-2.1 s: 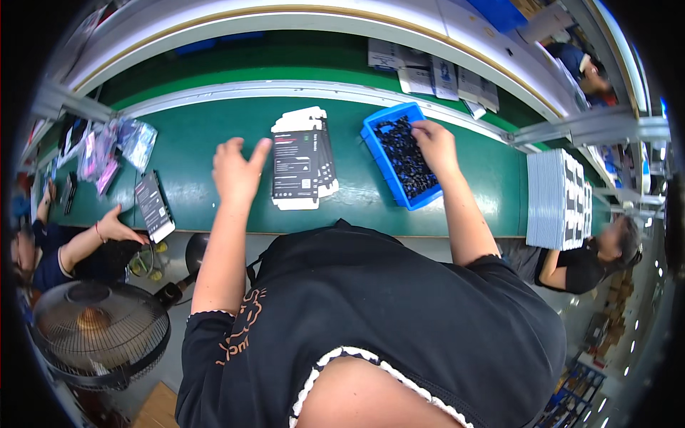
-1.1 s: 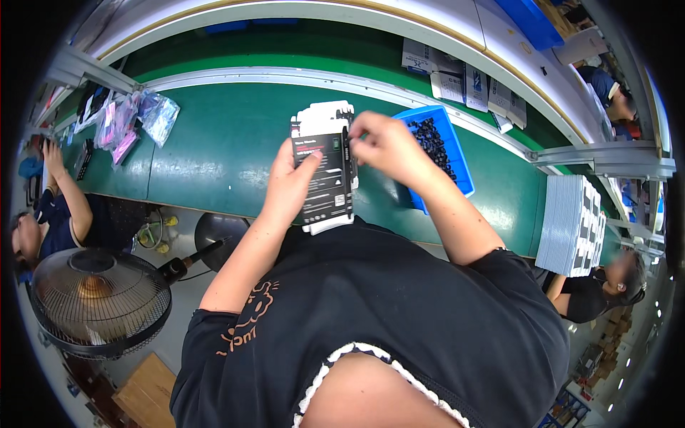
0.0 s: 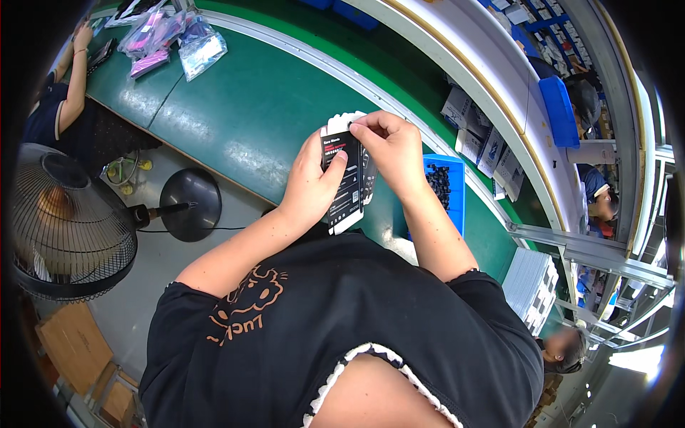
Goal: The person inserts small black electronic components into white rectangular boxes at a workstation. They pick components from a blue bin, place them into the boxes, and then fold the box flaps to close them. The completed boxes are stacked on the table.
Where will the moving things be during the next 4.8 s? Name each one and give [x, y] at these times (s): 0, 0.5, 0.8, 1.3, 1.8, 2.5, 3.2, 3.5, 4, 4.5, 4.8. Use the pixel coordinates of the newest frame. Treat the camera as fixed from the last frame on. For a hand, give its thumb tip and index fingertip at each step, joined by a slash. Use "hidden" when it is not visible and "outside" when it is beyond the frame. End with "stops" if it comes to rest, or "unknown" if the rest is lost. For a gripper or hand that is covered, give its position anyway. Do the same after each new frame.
black and white printed box: [344, 180] [341, 183] [338, 183] [351, 178] [343, 173] [342, 141] [343, 178] [336, 180] [345, 146] [342, 159] [326, 152]
left hand: [341, 154]/[340, 133] [344, 154]/[349, 141] [346, 160]/[353, 141] [348, 128]/[356, 127] [349, 128]/[351, 124] [346, 158]/[361, 156] [321, 136]/[320, 128] [330, 135]/[334, 112] [360, 171]/[338, 101] [341, 186]/[339, 120] [333, 177]/[316, 112]
right hand: [357, 128]/[358, 127] [354, 131]/[352, 133] [354, 131]/[357, 129] [366, 131]/[366, 131] [362, 121]/[369, 107] [371, 120]/[368, 116] [359, 141]/[364, 129] [361, 149]/[371, 131] [371, 127]/[364, 119] [368, 134]/[362, 129] [353, 141]/[341, 120]

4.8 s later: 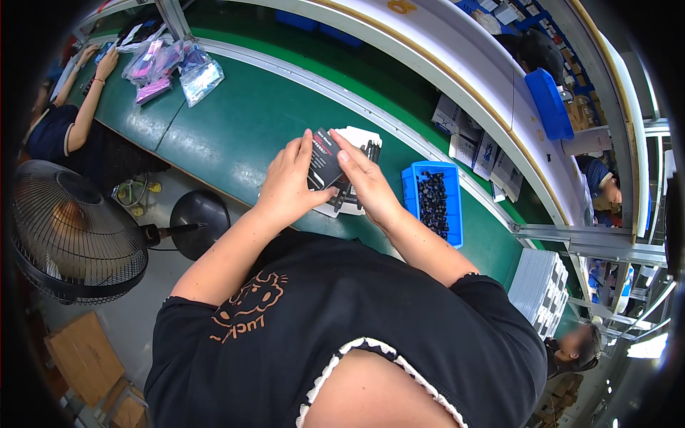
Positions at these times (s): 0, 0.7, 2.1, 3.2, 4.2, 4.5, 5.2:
black and white printed box: [321, 167] [183, 139] stops
black and white printed box: hidden [325, 172] [320, 192] [328, 188] [327, 191] [329, 194] [333, 193]
small black component: hidden hidden [440, 180] [335, 138] hidden hidden hidden
left hand: [328, 190]/[307, 130] [287, 130]/[262, 104] [324, 156]/[320, 153] [320, 149]/[321, 145] [324, 156]/[326, 154] [326, 156]/[329, 155] [316, 143]/[329, 145]
right hand: [342, 154]/[331, 136] [451, 183]/[451, 178] [433, 177]/[435, 173] [341, 140]/[342, 135] [334, 138]/[331, 140] [332, 140]/[331, 142] [334, 144]/[339, 148]

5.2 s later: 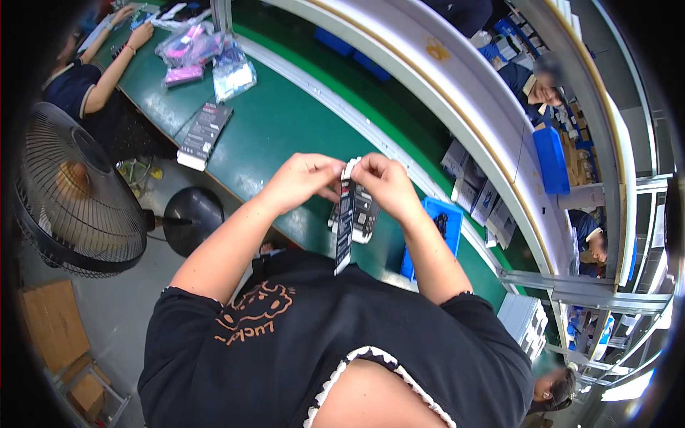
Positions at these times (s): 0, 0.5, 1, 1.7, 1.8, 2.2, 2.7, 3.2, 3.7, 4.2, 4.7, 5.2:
black and white printed box: [345, 217] [341, 211] [338, 193] [347, 203] [348, 205] [341, 194] [334, 200] [335, 222] [359, 225] [360, 234] [363, 205] [355, 213]
small black component: hidden hidden hidden [364, 153] [365, 156] [347, 143] [336, 153] [340, 175] [377, 188] hidden hidden hidden
left hand: [339, 167]/[349, 171] [337, 172]/[339, 169] [316, 166]/[328, 171] [331, 186]/[366, 219] [331, 188]/[366, 220] [334, 189]/[358, 208] [316, 167]/[307, 141] [316, 187]/[318, 175] [342, 198]/[353, 178] [351, 196]/[360, 187] [363, 241]/[350, 173] [349, 241]/[341, 178]
right hand: [354, 171]/[357, 175] [358, 163]/[340, 170] [357, 164]/[358, 156] [374, 159]/[366, 143] [371, 160]/[364, 147] [379, 151]/[372, 142] [353, 176]/[370, 148] [358, 191]/[362, 179] [381, 179]/[366, 169] [390, 182]/[377, 182] [390, 181]/[385, 174] [378, 191]/[371, 185]

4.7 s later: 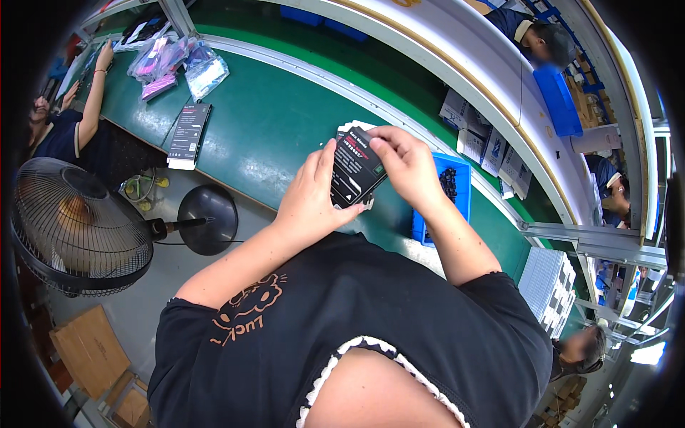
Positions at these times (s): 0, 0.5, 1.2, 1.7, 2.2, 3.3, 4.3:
black and white printed box: [349, 171] [342, 182] [323, 167] [190, 122] [188, 116] [178, 132] [178, 132]
black and white printed box: [352, 185] [352, 185] [352, 185] [352, 185] [352, 185] [337, 174] [329, 186]
left hand: [360, 209]/[332, 141] [345, 212]/[324, 147] [330, 194]/[299, 134] [210, 124]/[168, 112] [209, 119]/[171, 96] [347, 146]/[330, 144] [343, 162]/[344, 142]
right hand: [376, 142]/[371, 135] [365, 155]/[357, 149] [360, 152]/[357, 149] [378, 167]/[387, 132] [456, 187]/[463, 177] [439, 162]/[440, 160] [357, 142]/[358, 143]

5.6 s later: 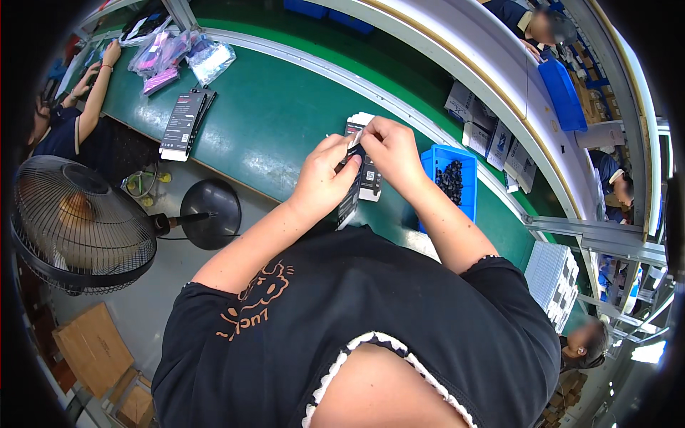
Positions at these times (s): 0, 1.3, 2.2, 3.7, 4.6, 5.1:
black and white printed box: [348, 184] [335, 169] [337, 158] [336, 141] [200, 102] [190, 113]
left hand: [356, 158]/[363, 139] [302, 122]/[310, 126] [320, 128]/[310, 112] [349, 171]/[319, 111] [224, 104]/[181, 86] [226, 110]/[196, 82]
right hand: [366, 137]/[369, 139] [346, 136]/[338, 129] [350, 137]/[356, 109] [366, 111]/[362, 104] [372, 140]/[388, 106] [464, 176]/[467, 174]

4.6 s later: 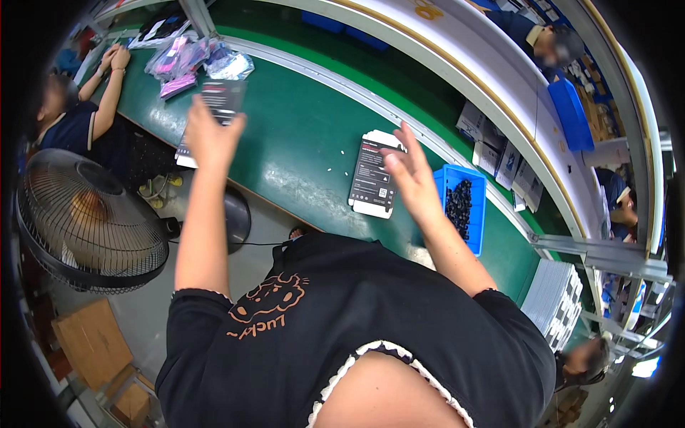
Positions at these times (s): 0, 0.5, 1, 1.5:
black and white printed box: [217, 112] [207, 123] stops
left hand: [241, 116]/[198, 95] [242, 122]/[212, 92] [366, 157]/[343, 144] [350, 160]/[346, 147]
right hand: [386, 159]/[401, 126] [472, 195]/[475, 192] [438, 177]/[442, 179] [450, 180]/[458, 174]

